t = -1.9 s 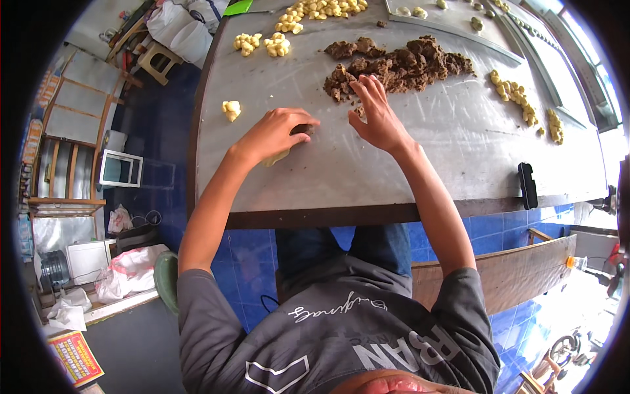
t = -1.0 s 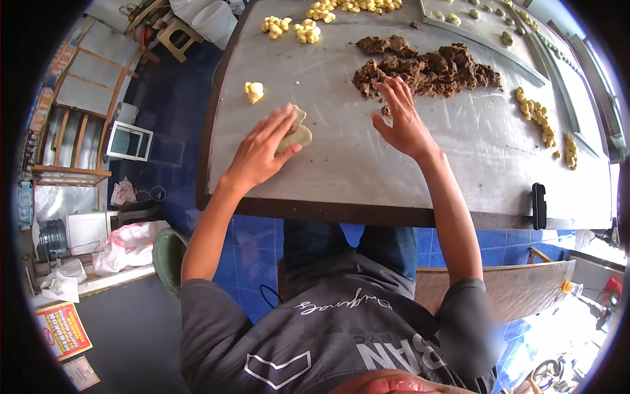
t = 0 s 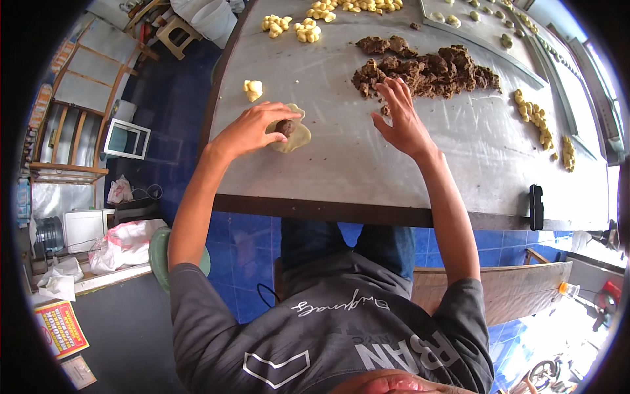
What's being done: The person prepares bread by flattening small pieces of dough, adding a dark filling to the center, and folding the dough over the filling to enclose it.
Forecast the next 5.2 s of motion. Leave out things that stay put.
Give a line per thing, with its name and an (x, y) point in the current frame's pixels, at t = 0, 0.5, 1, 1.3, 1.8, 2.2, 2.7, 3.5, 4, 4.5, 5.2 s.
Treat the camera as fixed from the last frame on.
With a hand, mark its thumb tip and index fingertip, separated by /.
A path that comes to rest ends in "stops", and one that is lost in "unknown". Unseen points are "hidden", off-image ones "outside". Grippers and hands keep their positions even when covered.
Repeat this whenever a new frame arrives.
left hand: (284, 140)/(299, 119) (283, 140)/(298, 120) (284, 126)/(290, 107) (278, 110)/(288, 99) (287, 109)/(286, 106) (288, 107)/(288, 101) (285, 111)/(289, 104) (272, 141)/(268, 109) (292, 138)/(292, 120) (286, 129)/(282, 103) (275, 120)/(275, 108)
right hand: (375, 115)/(376, 85) (375, 117)/(375, 86) (374, 119)/(376, 87) (367, 122)/(369, 94) (330, 117)/(326, 97) (304, 112)/(299, 101) (296, 119)/(294, 118) (292, 163)/(295, 124) (325, 124)/(328, 99) (388, 112)/(385, 97) (390, 112)/(384, 108)

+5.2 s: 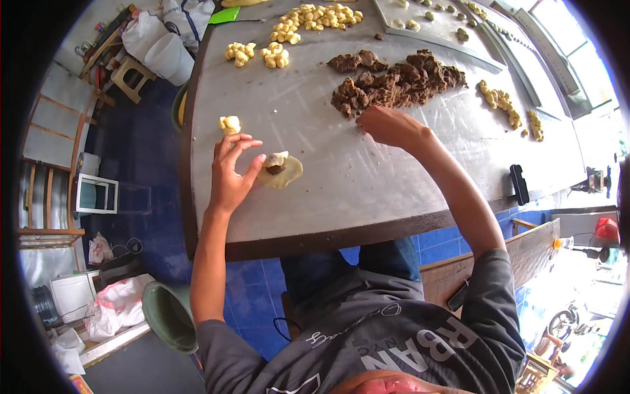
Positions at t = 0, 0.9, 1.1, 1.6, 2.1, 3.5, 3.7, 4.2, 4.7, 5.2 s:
flattened pale dough wrapper: (281, 170) (283, 169) (280, 171) (281, 170) (273, 169) (271, 165) (270, 167) (271, 166) (270, 161) (277, 166)
small pinch of dark filling: hidden (325, 141) (290, 152) (290, 154) hidden hidden hidden hidden hidden hidden
left hand: (262, 156)/(259, 144) (266, 160)/(266, 150) (269, 168)/(268, 158) (270, 155)/(268, 152) (266, 144)/(265, 136) (256, 165)/(256, 125) stops
right hand: (370, 128)/(363, 125) (332, 138)/(326, 132) (295, 156)/(291, 149) (294, 158)/(290, 153) (279, 171)/(275, 163) (275, 191)/(271, 162) (274, 192)/(271, 164) (277, 191)/(273, 156) (274, 190)/(270, 158) (277, 162)/(288, 109)

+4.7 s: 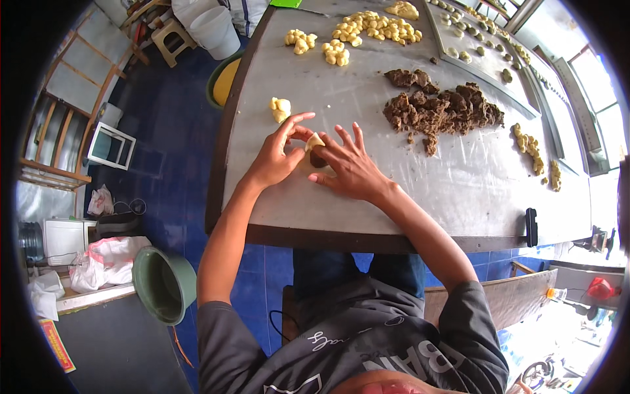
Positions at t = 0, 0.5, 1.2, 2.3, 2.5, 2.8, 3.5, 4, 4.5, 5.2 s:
right hand: (312, 182)/(314, 150) (320, 156)/(342, 107) (313, 165)/(321, 118) (327, 163)/(338, 121) (326, 152)/(346, 106) (325, 154)/(345, 105) (316, 163)/(333, 111) (316, 168)/(331, 113) (314, 160)/(332, 110) (312, 153)/(331, 109)

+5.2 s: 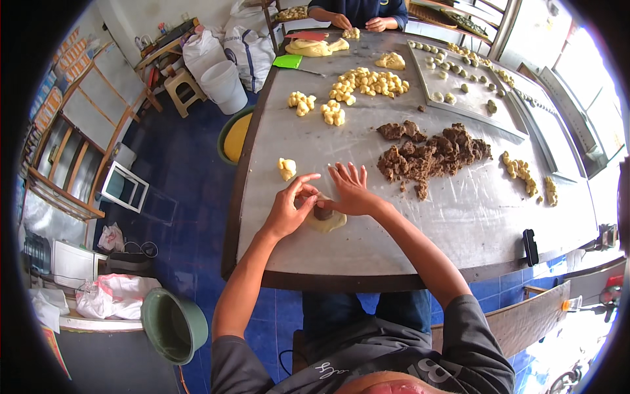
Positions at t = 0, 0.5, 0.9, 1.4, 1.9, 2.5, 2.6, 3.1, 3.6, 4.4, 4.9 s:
left hand: (315, 198)/(319, 177) (316, 198)/(319, 177) (318, 198)/(319, 177) (317, 200)/(319, 179) (315, 210)/(321, 191) (312, 233)/(324, 206) (312, 236)/(326, 209) (325, 239)/(326, 203) (315, 217)/(305, 184) (330, 220)/(321, 201) (330, 221)/(321, 204)
right hand: (317, 207)/(331, 166) (318, 201)/(326, 167) (321, 202)/(319, 195) (328, 204)/(326, 202) (331, 220)/(327, 210) (333, 237)/(330, 209) (336, 234)/(334, 206) (348, 213)/(349, 191) (355, 203)/(355, 184) stops

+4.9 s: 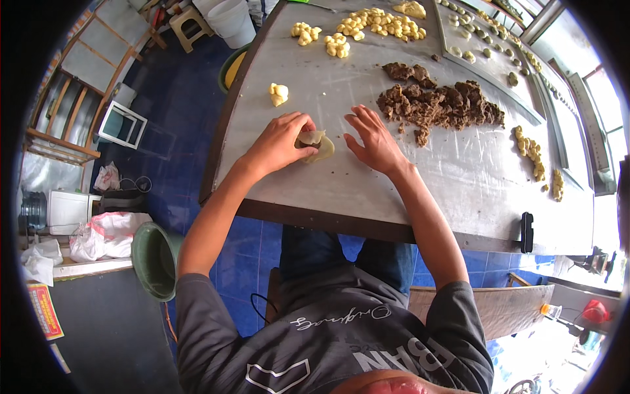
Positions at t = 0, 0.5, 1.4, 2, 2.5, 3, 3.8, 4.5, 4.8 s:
flattened pale dough wrapper: (317, 146) (318, 149) (332, 131) (338, 111) (337, 98) (349, 99) (358, 110) (369, 124) (376, 126)
ball of dark brown filling: (310, 144) (314, 141) (324, 133) (327, 116) (330, 97) hidden hidden hidden hidden
left hand: (316, 151)/(309, 132) (319, 154)/(318, 127) (334, 129)/(327, 96) (335, 125)/(324, 80) (334, 111)/(317, 86) (328, 96)/(341, 90) (329, 101)/(351, 96) (335, 106)/(363, 108) (345, 106)/(363, 110)
right hand: (348, 137)/(347, 117) (348, 138)/(346, 117) (329, 151)/(318, 133) (353, 116)/(346, 107) (344, 123)/(348, 114) (351, 106)/(360, 108) (332, 147)/(347, 114) (353, 152)/(353, 130) (356, 150)/(355, 129)

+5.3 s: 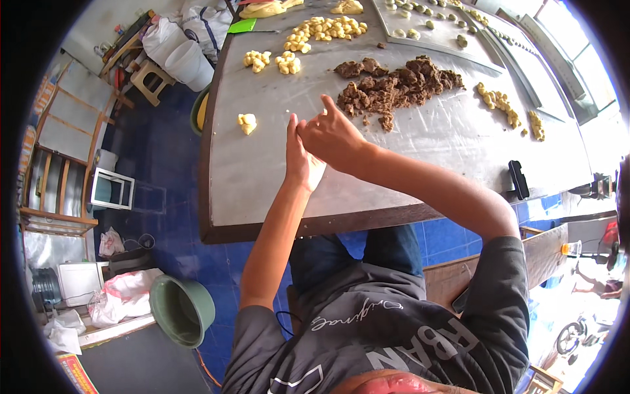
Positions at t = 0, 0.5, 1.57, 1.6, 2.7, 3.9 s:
ball of dark brown filling: hidden hidden hidden hidden (326, 114) (345, 117)
left hand: (293, 117)/(318, 118) (326, 121)/(328, 110) (327, 123)/(324, 111) (327, 123)/(325, 113) (329, 124)/(322, 112) (343, 132)/(338, 113)
right hand: (322, 142)/(317, 132) (339, 145)/(338, 122) (336, 145)/(334, 152) (336, 148)/(336, 155) (337, 139)/(345, 145) (352, 126)/(348, 136)

